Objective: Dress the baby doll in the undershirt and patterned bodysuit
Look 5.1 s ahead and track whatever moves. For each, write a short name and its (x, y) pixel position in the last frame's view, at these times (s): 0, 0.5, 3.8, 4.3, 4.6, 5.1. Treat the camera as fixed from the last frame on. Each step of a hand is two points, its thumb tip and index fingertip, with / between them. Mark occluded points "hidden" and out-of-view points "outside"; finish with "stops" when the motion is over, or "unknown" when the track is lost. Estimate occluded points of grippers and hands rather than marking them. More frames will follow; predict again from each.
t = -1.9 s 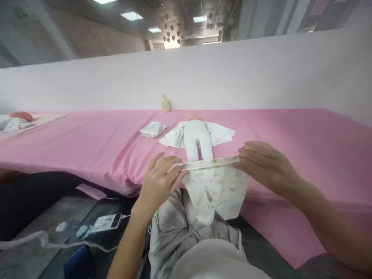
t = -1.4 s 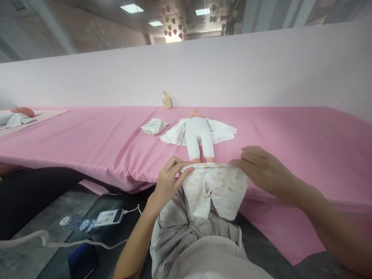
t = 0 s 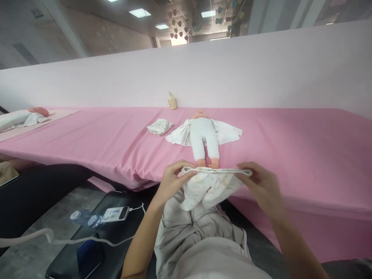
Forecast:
patterned baby pants: (210, 186) (231, 182) (150, 150) (147, 146) (146, 144) (143, 140)
left hand: (195, 172)/(194, 168) (221, 206)/(221, 186) (136, 148)/(136, 145) unknown
right hand: (238, 173)/(239, 170) (219, 194)/(226, 177) (263, 210)/(251, 199) (234, 190)/(229, 190) (210, 175)/(207, 176) (189, 126)/(190, 123)

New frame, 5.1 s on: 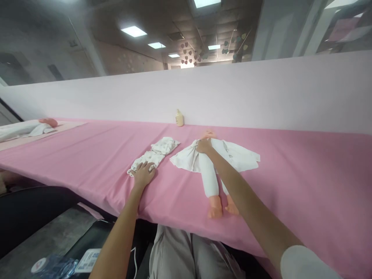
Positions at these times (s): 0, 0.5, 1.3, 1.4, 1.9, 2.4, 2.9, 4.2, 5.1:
white baby undershirt: (234, 156) (234, 156) (231, 157) (231, 157) (204, 159) (234, 157) (245, 156) (244, 158) (228, 159)
baby doll: (212, 157) (211, 158) (212, 158) (213, 158) (221, 155) (213, 160) (218, 156) (216, 153) (205, 147)
left hand: (153, 168)/(154, 164) (172, 159)/(170, 150) (181, 152)/(183, 148) (178, 154)/(180, 149) (178, 155)/(181, 151) (201, 156)/(203, 157) (214, 158)/(208, 151) (210, 157)/(202, 146) (198, 151)/(191, 141)
right hand: (198, 147)/(199, 143) (197, 148)/(197, 143) (200, 148)/(198, 140) (200, 148)/(199, 140) (214, 138)/(215, 129) (202, 146)/(202, 138) (220, 141)/(219, 139) (233, 148)/(230, 145) (245, 150)/(242, 149)

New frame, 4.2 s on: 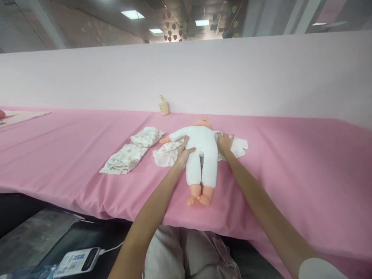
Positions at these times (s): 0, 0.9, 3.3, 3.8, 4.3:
white baby undershirt: (231, 147) (216, 149) (204, 151) (209, 159) outside
baby doll: (202, 144) (190, 137) (170, 130) (176, 133) (176, 133)
left hand: (196, 149)/(188, 136) (183, 143)/(175, 131) (135, 150)/(140, 141) (131, 150)/(135, 145) unknown
right hand: (221, 137)/(218, 134) (233, 139)/(229, 138) (209, 130)/(209, 128) (241, 174)/(239, 178) outside

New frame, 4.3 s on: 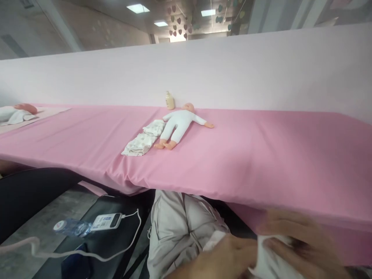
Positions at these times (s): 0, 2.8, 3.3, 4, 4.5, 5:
white baby undershirt: (264, 257) (235, 235) (237, 210) (234, 206) (231, 231) (219, 219)

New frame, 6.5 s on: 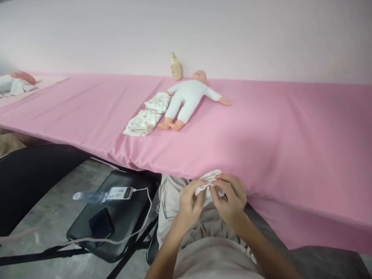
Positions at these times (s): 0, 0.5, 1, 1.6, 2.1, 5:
white baby undershirt: (209, 184) (200, 208) (223, 273) outside (220, 264) (132, 123)
left hand: (202, 190)/(208, 184) (197, 205)/(194, 205) (206, 234)/(206, 232) (217, 221)/(218, 222) (211, 227)/(207, 219) (152, 116)/(150, 115)
right hand: (215, 184)/(212, 185) (211, 202)/(210, 205) (222, 225)/(219, 216) (252, 214)/(242, 206) (220, 230)/(214, 216) (219, 227)/(210, 214)

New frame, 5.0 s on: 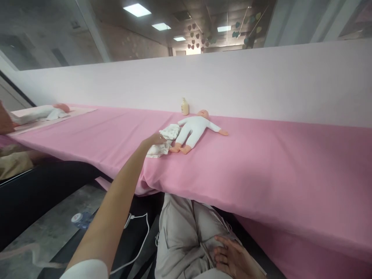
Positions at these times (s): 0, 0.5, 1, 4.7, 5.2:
folded patterned bodysuit: (170, 132) (171, 128) (215, 146) hidden (298, 177)
left hand: (166, 140)/(164, 140) (172, 135)/(173, 130) (212, 164)/(214, 147) (234, 260)/(247, 230) unknown

